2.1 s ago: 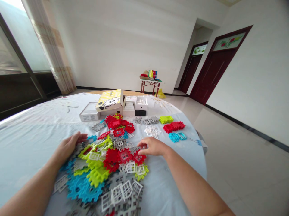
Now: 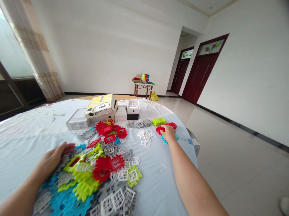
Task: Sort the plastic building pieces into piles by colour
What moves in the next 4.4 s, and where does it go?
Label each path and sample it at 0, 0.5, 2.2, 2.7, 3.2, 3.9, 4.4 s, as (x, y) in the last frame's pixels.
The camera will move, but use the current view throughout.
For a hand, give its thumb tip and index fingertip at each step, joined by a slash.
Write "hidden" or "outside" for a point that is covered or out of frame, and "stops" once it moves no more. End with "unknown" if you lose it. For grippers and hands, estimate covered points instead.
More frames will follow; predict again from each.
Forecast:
small red square piece: (116, 163) (116, 163) (135, 147) (156, 124) (161, 129) stops
small grey square piece: (110, 151) (110, 151) (110, 151) (110, 151) (110, 151) (110, 151) (134, 128)
right hand: (161, 130)/(161, 127) (157, 129)/(157, 125) (136, 152)/(135, 143) (155, 128)/(156, 121) (161, 128)/(162, 125) (116, 157)/(115, 152) (138, 127)/(137, 128)

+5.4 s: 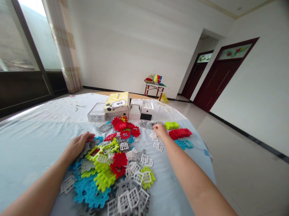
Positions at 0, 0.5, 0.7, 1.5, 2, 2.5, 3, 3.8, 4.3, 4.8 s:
small red square piece: (126, 134) (126, 134) (125, 135) (170, 131) (189, 129) (190, 130) stops
left hand: (90, 133)/(94, 137) (91, 133)/(94, 137) (91, 133)/(94, 137) (90, 133)/(94, 137) (90, 133)/(93, 137) (90, 133)/(94, 137) (100, 134)/(99, 131) (127, 128)/(122, 128) (121, 135)/(118, 135) (126, 136)/(130, 134)
right hand: (155, 129)/(153, 128) (140, 134)/(137, 130) (130, 139)/(127, 136) unknown

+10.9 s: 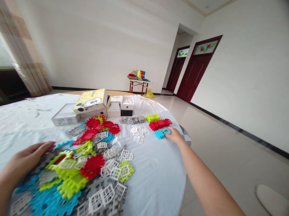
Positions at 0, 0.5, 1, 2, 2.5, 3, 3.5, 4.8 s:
heap of mixed-colour plastic pieces: (82, 172) (82, 172) (82, 172) (74, 174) (74, 176) (78, 164) (78, 161) (85, 151)
right hand: (166, 134)/(167, 129) (150, 129)/(149, 124) (100, 203)/(93, 168) (95, 189)/(94, 164) outside/(73, 208) (84, 157)/(87, 147) outside (98, 171)/(103, 137)

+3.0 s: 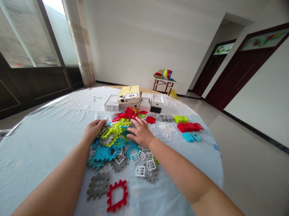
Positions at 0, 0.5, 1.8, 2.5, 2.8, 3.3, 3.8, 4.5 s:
heap of mixed-colour plastic pieces: (120, 141) (121, 139) (125, 133) stops
small red square piece: (150, 120) (150, 120) (150, 120) (143, 112) (141, 108) (149, 123) stops
right hand: (127, 137)/(128, 130) (108, 208)/(100, 190) (137, 151)/(139, 125) (142, 112)/(145, 114) (136, 113)/(139, 115) (148, 114)/(146, 114) (144, 120)/(143, 118) (153, 115)/(151, 113)

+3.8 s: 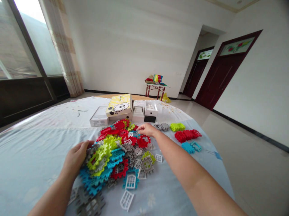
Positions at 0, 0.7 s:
right hand: (139, 133)/(137, 130) (148, 126)/(146, 123)

